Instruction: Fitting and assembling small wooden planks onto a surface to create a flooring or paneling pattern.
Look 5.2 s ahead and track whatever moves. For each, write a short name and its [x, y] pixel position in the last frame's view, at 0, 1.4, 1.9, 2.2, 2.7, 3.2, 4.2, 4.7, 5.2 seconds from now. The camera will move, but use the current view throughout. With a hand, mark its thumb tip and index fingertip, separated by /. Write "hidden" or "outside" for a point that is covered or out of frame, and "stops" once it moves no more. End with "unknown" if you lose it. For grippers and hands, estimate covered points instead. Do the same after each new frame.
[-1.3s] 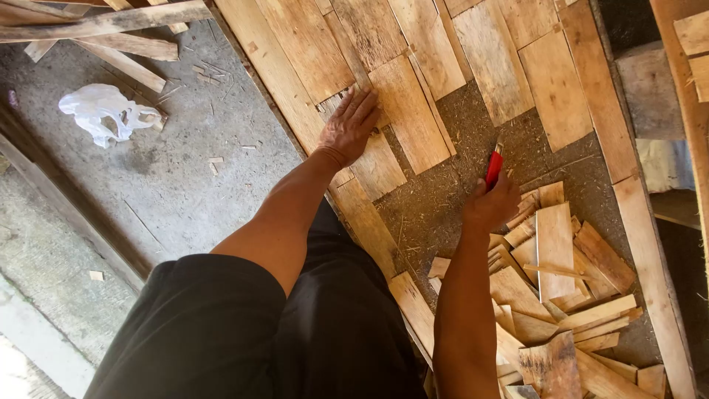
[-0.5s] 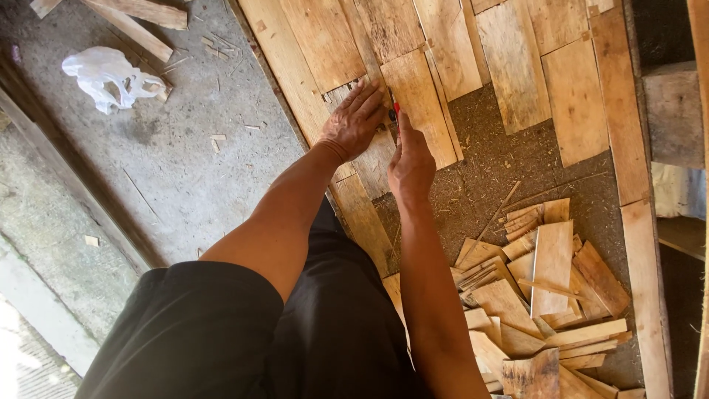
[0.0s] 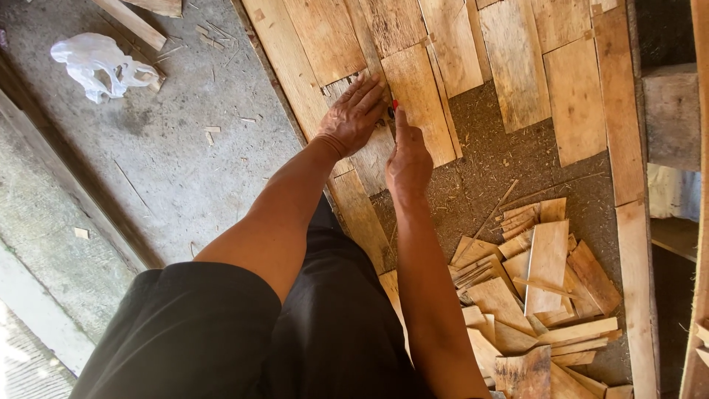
red utility knife: [394, 109] [399, 126] [415, 164] [435, 119] [424, 90] [472, 128] outside [561, 56] [487, 238]
short wooden plank with dark stains and a knot: [363, 144] [364, 145] [364, 144] [364, 144] [361, 142] [367, 141] [371, 133] [374, 128] [372, 125]
left hand: [379, 114]/[389, 95] [377, 125]/[385, 104] [376, 118]/[385, 102] [377, 119]/[386, 101] [378, 120]/[384, 102] [378, 118]/[385, 102] [376, 102]/[386, 89] [380, 100]/[389, 85] [372, 98]/[388, 79]
right hand: [402, 145]/[403, 109] [404, 165]/[407, 127] [416, 186]/[422, 154] [406, 142]/[407, 140] [392, 115]/[401, 116] [472, 120]/[487, 112] outside/[500, 12] [514, 61]/[517, 62] [456, 230]/[469, 227]

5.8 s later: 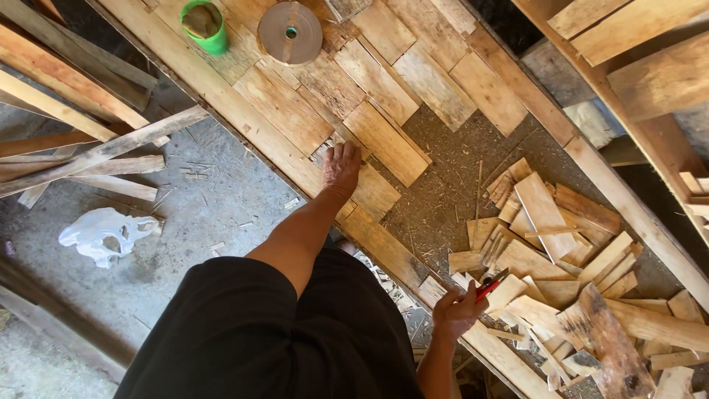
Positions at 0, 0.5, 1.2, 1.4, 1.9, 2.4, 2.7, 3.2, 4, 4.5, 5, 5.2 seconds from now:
red utility knife: [485, 289] [491, 279] [428, 236] [397, 220] [352, 178] [291, 120] [282, 103] [279, 106] [274, 106] [282, 122] [308, 117] [307, 116]
strip of brown paper tape: hidden hidden hidden hidden [275, 75] [285, 91] [278, 98] [271, 102] [270, 109] [274, 110] [284, 127] [282, 136]
short wooden plank with dark stains and a knot: [363, 183] [350, 195] stops
left hand: [355, 160]/[358, 146] [337, 164]/[338, 158] [262, 82]/[257, 76] [262, 74]/[255, 67] [277, 83]/[275, 73] [276, 100]/[287, 86] [269, 111]/[284, 90] [260, 118]/[278, 94] [264, 122]/[281, 99] [267, 121]/[278, 93] [274, 142]/[283, 132] [272, 144]/[288, 128]
right hand: [457, 292]/[474, 279] [460, 281]/[475, 270] [400, 243]/[412, 230] [370, 228]/[381, 214] [336, 197]/[337, 179] [301, 139]/[300, 108] [299, 120]/[290, 98] [296, 120]/[285, 102] [294, 122]/[283, 103] [297, 132]/[288, 119] [301, 131]/[304, 123] [300, 129]/[304, 122]

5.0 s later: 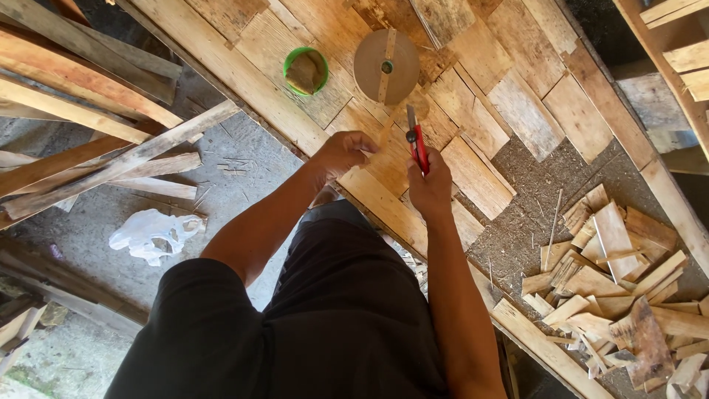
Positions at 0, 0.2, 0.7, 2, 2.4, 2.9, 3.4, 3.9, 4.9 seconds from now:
red utility knife: [419, 146] [417, 143] [415, 156] [391, 125] [399, 164] [399, 163] [404, 159] [413, 155] [399, 135]
strip of brown paper tape: [377, 146] [379, 158] [377, 146] [379, 170] [362, 155] [362, 152] [364, 143] [330, 179] [333, 201]
left hand: [367, 162]/[376, 150] [370, 167]/[386, 149] [374, 160]/[378, 140] [375, 184]/[385, 162] [363, 167]/[375, 139] [360, 167]/[377, 136] [359, 160]/[377, 127] [326, 172]/[329, 167] [331, 199]/[320, 189]
right hand: [412, 161]/[412, 150] [409, 158]/[411, 148] [409, 170]/[410, 161] [390, 142]/[388, 131] [418, 173]/[407, 160] [418, 173]/[407, 159] [417, 168]/[412, 157] [408, 156]/[410, 153] [341, 205]/[342, 203]

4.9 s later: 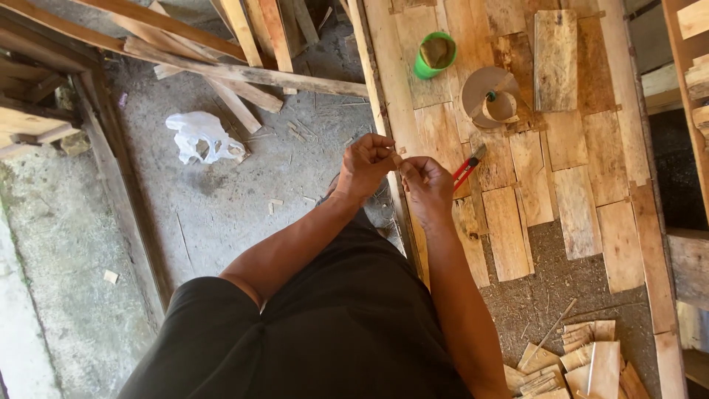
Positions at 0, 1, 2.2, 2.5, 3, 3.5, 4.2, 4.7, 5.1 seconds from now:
strip of brown paper tape: [397, 160] [399, 105] [411, 49] [415, 42] [420, 39] [419, 46] [429, 51] [421, 47] [419, 46]
left hand: [397, 157]/[393, 145] [397, 89]/[399, 71] [408, 35]/[407, 37] [408, 31]/[406, 31] [414, 23]/[408, 25] [426, 48]/[392, 36] [414, 22]/[395, 19] [412, 44]/[411, 40] [411, 47]/[406, 48]
right hand: [401, 166]/[402, 167] [426, 91]/[398, 100] [416, 50]/[414, 58] [420, 49]/[417, 57] [429, 47]/[427, 62] [429, 52]/[427, 67] [441, 59]/[439, 69] [432, 46]/[437, 51] [436, 44]/[460, 40]

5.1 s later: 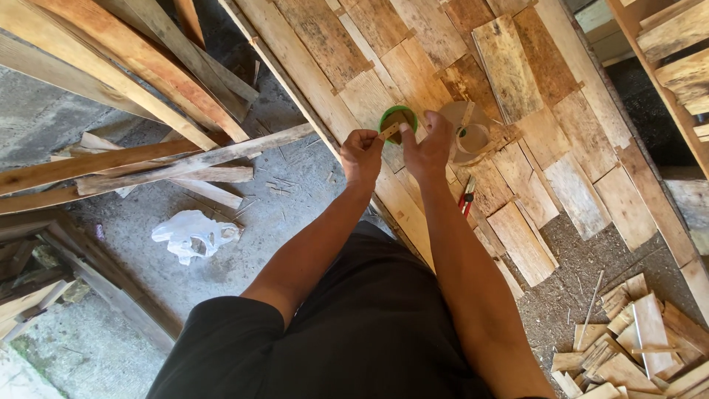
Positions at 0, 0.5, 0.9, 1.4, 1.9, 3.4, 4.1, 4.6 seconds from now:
red utility knife: [466, 201] [466, 201] [466, 201] [466, 201] [466, 201] [470, 216] [471, 258] [471, 259]
strip of brown paper tape: [389, 132] [391, 130] [375, 147] [398, 167] [425, 207] [422, 212] [428, 222] [427, 222]
left hand: [382, 135]/[376, 135] [382, 138]/[377, 139] [367, 153]/[362, 152] [391, 173]/[384, 169] [423, 212]/[417, 205] [420, 224]/[425, 206] [427, 231]/[437, 214] [425, 231]/[435, 214]
right hand: [405, 127]/[425, 115] [385, 130]/[426, 115] [395, 128]/[428, 115] [415, 161]/[406, 161] [433, 202]/[433, 203] [465, 215]/[470, 210] [471, 256]/[471, 245] [472, 256]/[472, 247]

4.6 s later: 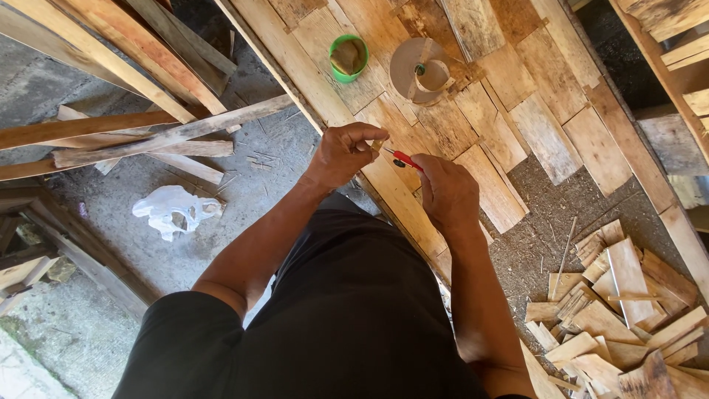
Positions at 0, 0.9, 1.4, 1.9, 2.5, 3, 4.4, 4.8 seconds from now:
red utility knife: [405, 160] [400, 160] [416, 173] [517, 268] [534, 282] stops
strip of brown paper tape: [377, 145] [374, 147] [378, 147] [397, 161] [422, 193] [421, 223] hidden hidden
short wooden plank with dark stains and a knot: [483, 232] [483, 232] [483, 232] [483, 232] [483, 232] [483, 232] [459, 213] [458, 211]
left hand: [375, 154]/[384, 135] [374, 153]/[383, 137] [377, 151]/[386, 130] [400, 164]/[399, 132] [428, 193]/[430, 177] [434, 211]/[436, 193] [407, 218]/[417, 187] [405, 218]/[421, 189]
right hand: [419, 169]/[417, 158] [416, 171]/[412, 160] [426, 187]/[421, 178] [518, 263]/[528, 266] [484, 234]/[483, 234] [425, 223]/[422, 223] [473, 245]/[491, 243] [469, 243]/[489, 241]

